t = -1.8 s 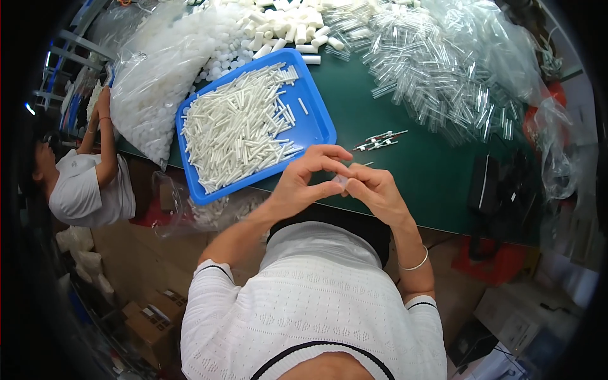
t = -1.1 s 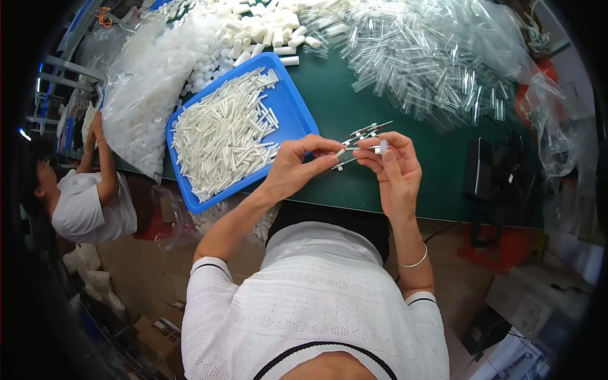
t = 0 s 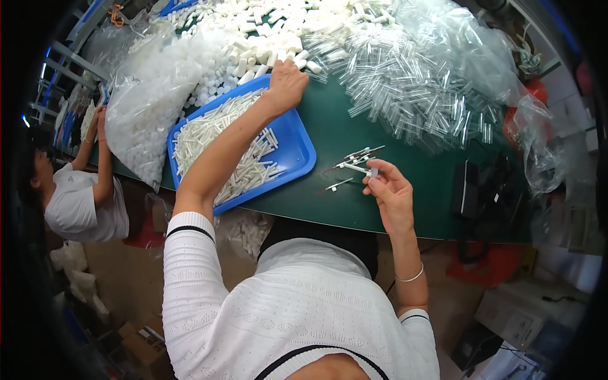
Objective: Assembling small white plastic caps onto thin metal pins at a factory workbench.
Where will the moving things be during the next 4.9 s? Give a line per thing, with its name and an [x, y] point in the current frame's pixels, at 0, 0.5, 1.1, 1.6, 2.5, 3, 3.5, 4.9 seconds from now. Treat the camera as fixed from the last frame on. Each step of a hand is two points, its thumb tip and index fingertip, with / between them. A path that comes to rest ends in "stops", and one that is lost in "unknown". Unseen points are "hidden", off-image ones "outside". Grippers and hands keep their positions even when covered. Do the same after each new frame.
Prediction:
round translucent white cap: [373, 172] [368, 165] [360, 179] [379, 181] [369, 192] [364, 198] [348, 209] hidden
thin white sleeve: [355, 168] [353, 164] [343, 178] hidden hidden hidden hidden hidden
white cotton cylinder: [321, 122] [349, 169] [345, 178] [364, 173] [375, 181] [361, 195] [335, 208] hidden
clear tube: hidden hidden hidden hidden [352, 182] [354, 199] [333, 208] hidden
left hand: [295, 85]/[295, 85] [347, 175]/[348, 159] [330, 183]/[339, 172] [359, 136]/[355, 134] [361, 190]/[368, 179] [357, 200]/[357, 202] [339, 216]/[339, 206] [256, 248]/[255, 236]
right hand: [373, 179]/[371, 163] [373, 168]/[363, 157] [363, 180]/[357, 171] [361, 183]/[368, 171] [378, 192]/[380, 177] [368, 201]/[367, 195] [348, 216]/[347, 207] [342, 186]/[339, 180]

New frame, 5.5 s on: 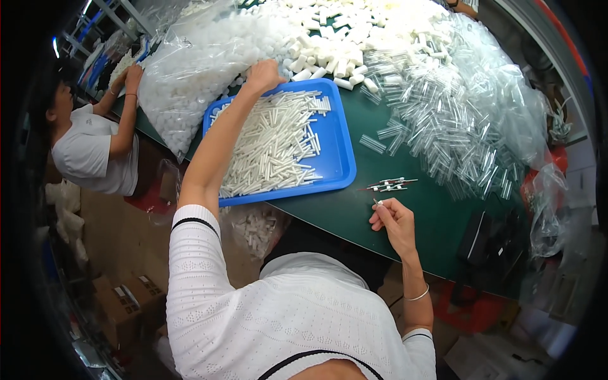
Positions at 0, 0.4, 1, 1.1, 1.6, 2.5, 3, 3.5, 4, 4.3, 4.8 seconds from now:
thin metal pin with wires: [379, 203] [380, 201] [366, 221] [365, 225] [365, 232] [368, 228] [362, 226] [367, 230] [362, 225] [360, 230] [373, 214]
round translucent white cap: hidden hidden [343, 204] [344, 206] [348, 209] [347, 214] [348, 212] [348, 209] [354, 220] [355, 227] [359, 223]
left hand: [284, 82]/[274, 78] [283, 78]/[278, 75] [332, 200]/[347, 192] [333, 203]/[347, 195] [340, 209]/[350, 199] [340, 217]/[349, 203] [350, 218]/[358, 213] [337, 203]/[351, 196] [349, 222]/[358, 212] [350, 229]/[357, 218] [318, 156]/[326, 150]
right hand: [380, 206]/[374, 207] [383, 203]/[375, 204] [365, 223]/[371, 228] [365, 226]/[371, 232] [365, 233]/[370, 237] [367, 232]/[370, 232] [367, 229]/[369, 227] [367, 234]/[372, 235] [362, 230]/[365, 228] [356, 230]/[358, 227] [358, 230]/[352, 219]

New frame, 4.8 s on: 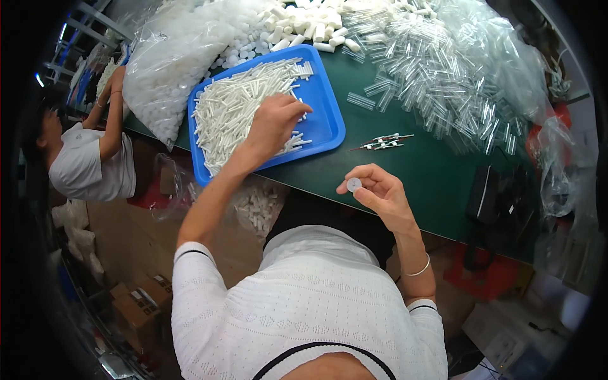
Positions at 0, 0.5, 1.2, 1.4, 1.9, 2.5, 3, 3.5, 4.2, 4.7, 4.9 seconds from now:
thin metal pin with wires: [366, 173] [378, 152] [364, 163] [357, 163] hidden hidden hidden hidden hidden hidden hidden
round translucent white cap: [353, 184] [392, 151] [376, 164] [366, 161] [375, 153] [402, 147] [403, 145] [382, 159] [381, 176] [415, 173] [402, 178]
thin white sleeve: [303, 110] [337, 141] [349, 158] [347, 162] [364, 157] [385, 141] [384, 143] [361, 165] hidden hidden hidden
white cotton cylinder: [351, 45] [351, 45] [351, 45] [351, 45] [351, 45] [361, 41] [378, 137] [366, 161] [369, 168] [403, 161] [383, 168]
clear tube: [361, 101] [361, 101] [361, 101] [361, 101] [361, 101] [361, 101] [361, 101] [361, 101] [361, 101] [359, 144] [357, 164]
left hand: [303, 121]/[311, 114] [331, 144]/[335, 135] [341, 161]/[346, 154] [342, 167]/[347, 153] [348, 163]/[355, 153] [351, 47]/[361, 45] [375, 138]/[374, 125] [349, 171]/[357, 154] [364, 161]/[361, 153] [366, 151]/[369, 141] [364, 174]/[373, 161]
right hand: [352, 191]/[345, 181] [393, 155]/[391, 144] [375, 169]/[378, 154] [364, 166]/[367, 161] [375, 157]/[374, 152] [402, 151]/[400, 138] [408, 148]/[400, 136] [389, 159]/[377, 150] [370, 176]/[377, 162] [399, 170]/[402, 152] [386, 179]/[385, 163]

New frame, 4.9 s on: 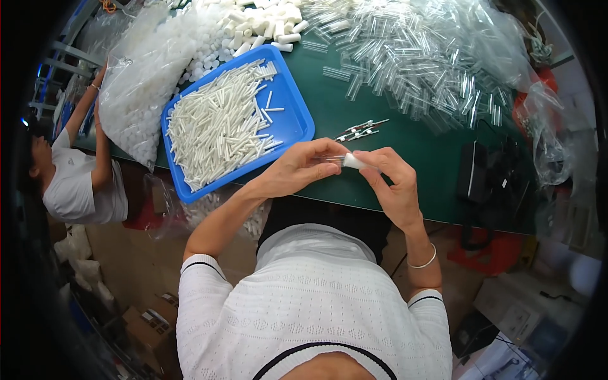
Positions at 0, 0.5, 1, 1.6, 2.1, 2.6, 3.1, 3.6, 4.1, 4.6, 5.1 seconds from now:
round translucent white cap: [379, 168] [347, 184] [334, 189] [331, 187] [334, 181] hidden hidden hidden hidden hidden hidden
white cotton cylinder: [354, 161] [332, 185] [319, 191] [319, 190] [321, 197] hidden hidden hidden hidden hidden hidden
clear tube: [331, 160] [330, 185] [319, 191] [320, 190] [322, 197] hidden hidden hidden hidden hidden hidden
thin metal pin with wires: hidden hidden hidden [361, 136] [361, 136] [356, 142] [363, 158] [359, 153] [365, 152] [352, 160] [328, 171]
left hand: [338, 169]/[347, 154] [332, 189]/[339, 181] [329, 195]/[324, 189] [329, 198]/[322, 187] [323, 177]/[324, 212] [249, 224]/[246, 219] [347, 157]/[350, 151] [297, 133]/[301, 127] [215, 66]/[213, 63] [220, 57]/[216, 54] [299, 146]/[315, 139]
right hand: [362, 171]/[359, 155] [348, 190]/[349, 174] [339, 192]/[333, 184] [331, 193]/[328, 183] [336, 185]/[332, 182] [365, 145]/[363, 138] [378, 161]/[378, 155] [367, 155]/[367, 150] [371, 156]/[371, 157] [359, 160]/[356, 162] [333, 174]/[339, 178]

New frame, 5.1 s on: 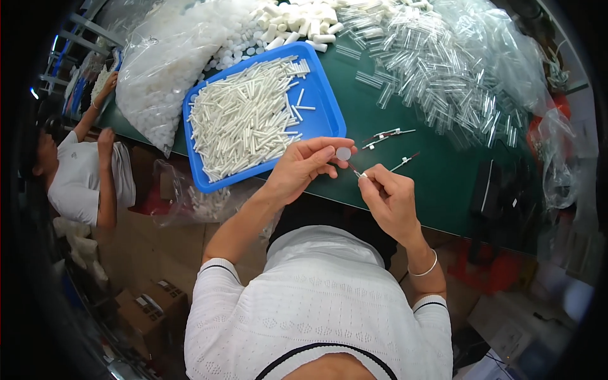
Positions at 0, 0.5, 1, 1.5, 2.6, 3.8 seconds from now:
round translucent white cap: [343, 153] [341, 161] [341, 167] [343, 172] [363, 172] [385, 157]
left hand: [331, 148]/[347, 143] [334, 160]/[345, 150] [335, 166]/[346, 156] [336, 174]/[344, 161] [300, 100]/[295, 95] [355, 119]/[363, 103]
right hand: [363, 179]/[367, 183] [364, 184]/[372, 191] [362, 188]/[371, 194] [359, 186]/[366, 191] [366, 176]/[357, 164] [380, 161]/[378, 150]

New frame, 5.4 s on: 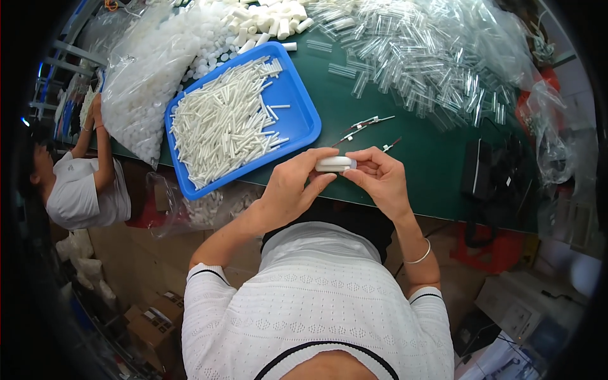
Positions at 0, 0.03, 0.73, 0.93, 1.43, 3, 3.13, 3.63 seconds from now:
round translucent white cap: [353, 164] [352, 164] [357, 168] [358, 170] [362, 173] [311, 202] hidden hidden
white cotton cylinder: [333, 163] [334, 162] [381, 137] [367, 147] [339, 176] [304, 205] [260, 214] hidden
clear tube: [342, 70] [342, 70] [340, 125] [340, 145] [333, 174] [303, 205] [258, 215] hidden
thin metal pin with wires: [389, 146] [389, 146] [389, 146] [389, 146] [389, 146] [389, 146] [381, 151] [387, 161]
left hand: [326, 170]/[332, 151] [328, 171]/[331, 151] [342, 93]/[339, 82] [345, 152]/[353, 141] [333, 185]/[335, 177] [307, 202]/[319, 209] [265, 216]/[268, 205] [225, 112]/[229, 114]
right hand: [347, 172]/[347, 155] [345, 173]/[346, 157] [379, 143]/[380, 129] [371, 153]/[369, 138] [359, 186]/[361, 165] [354, 182]/[350, 167] [388, 157]/[387, 145] [395, 180]/[396, 163]

